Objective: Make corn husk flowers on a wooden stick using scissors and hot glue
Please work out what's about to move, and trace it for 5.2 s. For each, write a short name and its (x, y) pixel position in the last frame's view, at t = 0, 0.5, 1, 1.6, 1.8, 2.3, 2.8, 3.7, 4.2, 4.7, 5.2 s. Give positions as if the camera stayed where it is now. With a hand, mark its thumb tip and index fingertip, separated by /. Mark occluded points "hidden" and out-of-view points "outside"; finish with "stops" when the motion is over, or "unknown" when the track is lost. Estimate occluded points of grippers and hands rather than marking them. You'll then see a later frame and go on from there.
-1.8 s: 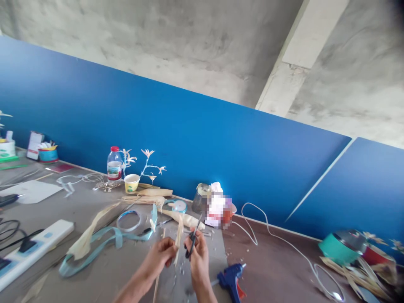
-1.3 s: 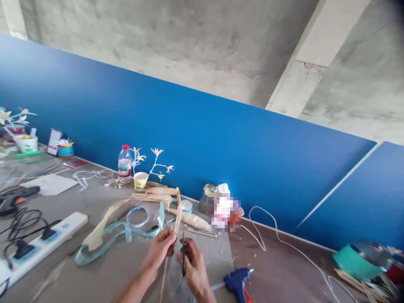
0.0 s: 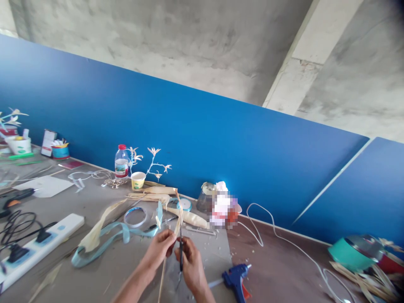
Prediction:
black-handled scissors: (181, 248) (178, 249) (173, 256) (170, 259) (171, 259) (172, 257) (172, 256) (190, 246) (191, 241) (192, 242) (194, 244)
corn husk strip: (180, 215) (185, 223) (176, 247) (172, 251) (173, 251) (174, 248) (175, 251) hidden hidden hidden hidden
left hand: (178, 233)/(172, 244) (168, 224)/(165, 229) (161, 220)/(160, 224) (160, 219)/(159, 227) (160, 219)/(159, 227) (163, 220)/(163, 226) (163, 222)/(161, 234) (168, 224)/(165, 232) (171, 228)/(170, 225) (174, 231)/(171, 233) (177, 236)/(174, 237)
right hand: (177, 250)/(175, 242) (174, 253)/(173, 244) (172, 262)/(169, 254) (171, 267)/(167, 261) (171, 267)/(168, 262) (172, 265)/(169, 259) (173, 264)/(169, 258) (196, 234)/(181, 242) (190, 246)/(191, 239) unknown

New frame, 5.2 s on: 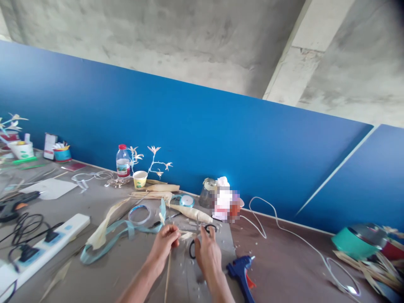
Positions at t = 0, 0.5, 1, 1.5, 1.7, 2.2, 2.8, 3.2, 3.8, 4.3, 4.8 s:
black-handled scissors: (198, 238) (196, 252) stops
small corn husk flower: hidden hidden hidden hidden hidden (174, 214) (186, 230) (189, 236) stops
left hand: (181, 232)/(178, 233) (185, 233)/(181, 236) (163, 218)/(163, 224) (164, 228)/(163, 232) (166, 227)/(163, 230) (174, 222)/(173, 227) (188, 236)/(186, 240) (191, 239)/(188, 244) (188, 236)/(186, 241) (190, 240)/(186, 244) (189, 240)/(188, 243)
right hand: (200, 238)/(201, 228) (189, 235)/(188, 229) (202, 228)/(202, 238) unknown

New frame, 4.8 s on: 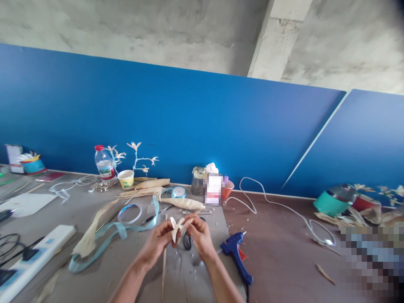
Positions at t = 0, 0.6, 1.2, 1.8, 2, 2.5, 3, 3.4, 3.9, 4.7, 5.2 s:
small corn husk flower: (176, 228) (175, 227) (165, 218) (180, 232) (179, 232) (180, 232) (178, 230) (177, 228) (178, 229) (178, 228) (175, 225)
left hand: (177, 231)/(178, 233) (177, 232)/(177, 232) (168, 224)/(167, 225) (181, 239)/(182, 234) (181, 238)/(180, 237) (180, 238)/(179, 237) (180, 236)/(180, 235) (179, 236)/(178, 236) (179, 237)/(179, 238) (178, 237)/(177, 238) (175, 234)/(172, 234)
right hand: (185, 223)/(185, 230) (184, 225)/(185, 230) (185, 223)/(188, 225) (184, 223)/(188, 226) (182, 225)/(186, 228) (183, 224)/(186, 228) (184, 222)/(187, 227) (184, 222)/(187, 227) (182, 222)/(186, 227) (182, 222)/(186, 228) (189, 214)/(186, 215)

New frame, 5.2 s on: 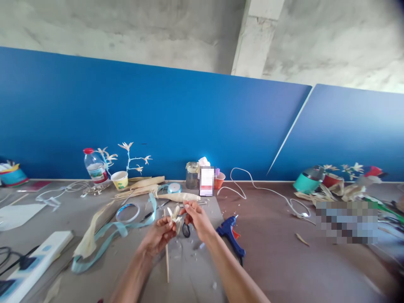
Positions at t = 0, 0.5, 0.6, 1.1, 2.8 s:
right hand: (186, 205)/(184, 206) (230, 239)/(234, 231) (228, 243)/(232, 232) (232, 235)/(230, 222) unknown

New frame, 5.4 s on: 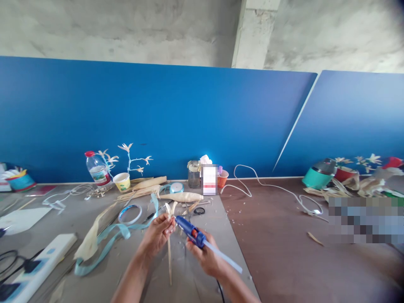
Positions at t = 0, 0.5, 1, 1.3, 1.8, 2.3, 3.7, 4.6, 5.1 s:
blue hot glue gun: (193, 232) (193, 232) (202, 227) (214, 216) (237, 231) stops
small corn husk flower: (170, 210) (170, 210) (170, 211) (170, 211) (171, 214) (175, 216) (178, 219) (177, 217) (175, 213)
left hand: (173, 218)/(171, 221) (173, 219)/(171, 220) (173, 218)/(169, 219) (173, 219)/(171, 219) (173, 220)/(171, 221) (175, 223)/(175, 225) (180, 224)/(178, 226) (178, 221)/(177, 223) (176, 217)/(174, 220)
right hand: (190, 241)/(188, 243) (190, 242)/(188, 243) (197, 236)/(195, 233) (213, 228)/(215, 212) (244, 242)/(241, 236) (186, 216)/(184, 212) (182, 216)/(183, 221) (183, 214)/(181, 218) (178, 222)/(175, 222)

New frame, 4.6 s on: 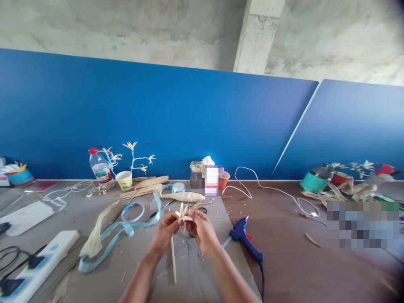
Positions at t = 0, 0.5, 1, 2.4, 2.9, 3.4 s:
small corn husk flower: (182, 215) (180, 212) (182, 212) (175, 208) (171, 207) (172, 206)
left hand: (184, 219)/(182, 222) (181, 216)/(179, 219) (179, 216)/(180, 219) (177, 212)/(178, 219) (172, 211)/(174, 215) (172, 211)/(173, 217)
right hand: (188, 212)/(186, 217) (183, 220)/(181, 221) (183, 222)/(178, 221) (201, 207)/(201, 213) (202, 213)/(199, 207) (201, 214)/(196, 208)

